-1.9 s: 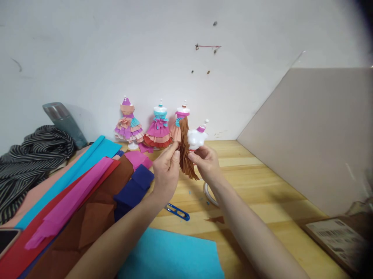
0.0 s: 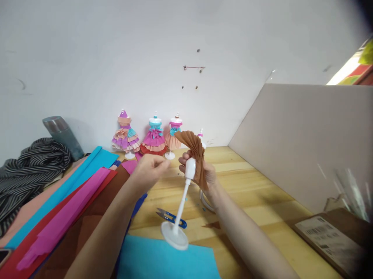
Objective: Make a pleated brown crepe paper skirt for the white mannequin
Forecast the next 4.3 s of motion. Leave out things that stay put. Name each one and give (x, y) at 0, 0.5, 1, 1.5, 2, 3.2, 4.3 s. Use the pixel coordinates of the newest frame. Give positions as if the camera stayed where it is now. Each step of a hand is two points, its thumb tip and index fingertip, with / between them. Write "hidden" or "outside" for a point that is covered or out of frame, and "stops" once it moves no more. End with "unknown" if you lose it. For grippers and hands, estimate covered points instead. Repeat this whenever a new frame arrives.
white mannequin on a stand: (191, 167) (189, 176) (171, 178) (180, 158) (178, 156) (178, 152) (174, 150)
pleated brown paper skirt: (196, 150) (189, 160) (175, 173) (173, 170) (168, 162) (170, 162) (167, 158)
left hand: (173, 163)/(173, 170) (193, 183)/(186, 194) (167, 200)/(161, 202) (156, 177)/(156, 177) (156, 172)/(157, 165) (147, 157)/(151, 154) (171, 165)/(172, 158)
right hand: (199, 159)/(185, 155) (190, 166)/(178, 165) (176, 172)/(171, 174) (177, 169)/(173, 161) (173, 167)/(173, 160) (173, 162)/(173, 154) (171, 163)/(168, 156)

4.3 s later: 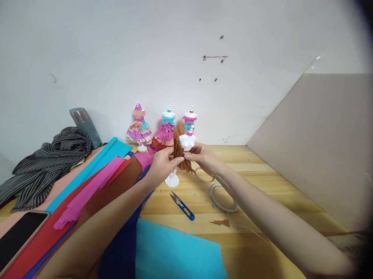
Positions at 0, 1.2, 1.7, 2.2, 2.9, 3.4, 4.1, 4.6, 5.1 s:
white mannequin on a stand: (186, 144) (184, 143) (174, 141) (165, 165) (152, 188) (171, 192) (172, 182) (171, 184) (170, 187)
pleated brown paper skirt: (180, 151) (178, 151) (181, 158) (175, 183) (144, 203) (166, 203) (174, 196) stops
left hand: (183, 158)/(184, 152) (181, 156)/(183, 149) (181, 153)/(181, 150) (172, 174)/(172, 174) (150, 183)/(156, 183) (169, 188)/(171, 189) (176, 186)/(175, 189) (177, 188)/(172, 191) (177, 188)/(172, 191)
right hand: (183, 156)/(180, 149) (184, 153)/(179, 148) (179, 152)/(176, 152) (169, 172)/(174, 177) (182, 195)/(178, 195) (180, 166)/(172, 170) (170, 171)/(168, 175) (174, 183)/(176, 183) (178, 195)/(171, 199)

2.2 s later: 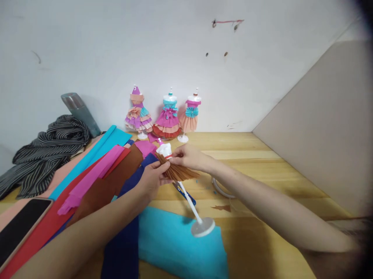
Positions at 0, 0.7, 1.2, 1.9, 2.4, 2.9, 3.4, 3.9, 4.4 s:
white mannequin on a stand: (166, 153) (153, 176) (173, 180) (173, 170) (172, 171) (171, 174) (168, 175) (168, 184) (169, 185)
pleated brown paper skirt: (176, 170) (144, 191) (167, 191) (175, 183) (176, 185) (175, 184) (171, 182) stops
dark blue crepe paper strip: (125, 229) (125, 229) (125, 229) (125, 229) (125, 229) (125, 229) (125, 229) (122, 225) (110, 216)
left hand: (173, 162)/(173, 162) (149, 171)/(156, 171) (170, 176)/(172, 177) (177, 174)/(176, 176) (178, 176)/(174, 178) (178, 176)/(173, 179) (166, 166)/(170, 179) (148, 184)/(149, 187) (131, 185)/(130, 188)
right hand: (170, 160)/(175, 165) (183, 183)/(180, 182) (181, 154)/(173, 158) (171, 159)/(169, 163) (176, 171)/(177, 171) (179, 182)/(172, 186) (181, 182)/(176, 184) (174, 219)/(167, 219) (173, 217)/(185, 228)

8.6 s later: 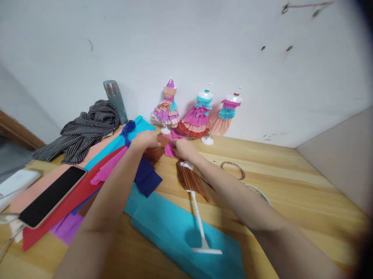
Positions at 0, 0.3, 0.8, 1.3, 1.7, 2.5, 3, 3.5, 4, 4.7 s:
brown crepe paper sheet: (153, 153) (154, 154) (156, 153) (122, 180) stops
small pink crepe paper piece: (171, 146) (171, 146) (178, 139) hidden (218, 146) (225, 160) (230, 153) (238, 147) stops
left hand: (162, 142)/(160, 139) (160, 143)/(158, 138) (158, 145)/(155, 139) (188, 138)/(188, 123) (200, 149)/(192, 151) (223, 154)/(211, 153) (219, 148)/(223, 137) (211, 138)/(209, 137) (213, 137)/(209, 139) (204, 136)/(206, 138)
right hand: (171, 148)/(171, 144) (169, 148)/(169, 144) (181, 129)/(179, 128) (201, 118)/(203, 124) (223, 136)/(223, 140) (219, 156)/(218, 131) (226, 148)/(226, 148) (229, 140)/(228, 142) (232, 137)/(230, 141) (228, 139)/(227, 140)

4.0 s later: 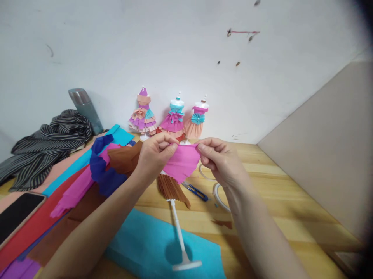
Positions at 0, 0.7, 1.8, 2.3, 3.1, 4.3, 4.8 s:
small pink crepe paper piece: (181, 162) (178, 162) (182, 155) (184, 157) (182, 150) (185, 153) (185, 154)
left hand: (180, 146)/(177, 147) (173, 145)/(176, 146) (182, 147)/(175, 146) (185, 150)/(179, 149) (178, 142)/(172, 140) (182, 144)/(176, 144) (180, 145)/(175, 145)
right hand: (196, 144)/(197, 148) (193, 146)/(194, 147) (199, 146)/(203, 146) (186, 171)/(186, 169) (203, 160)/(197, 145) (198, 146)/(202, 146) (197, 147)/(201, 147)

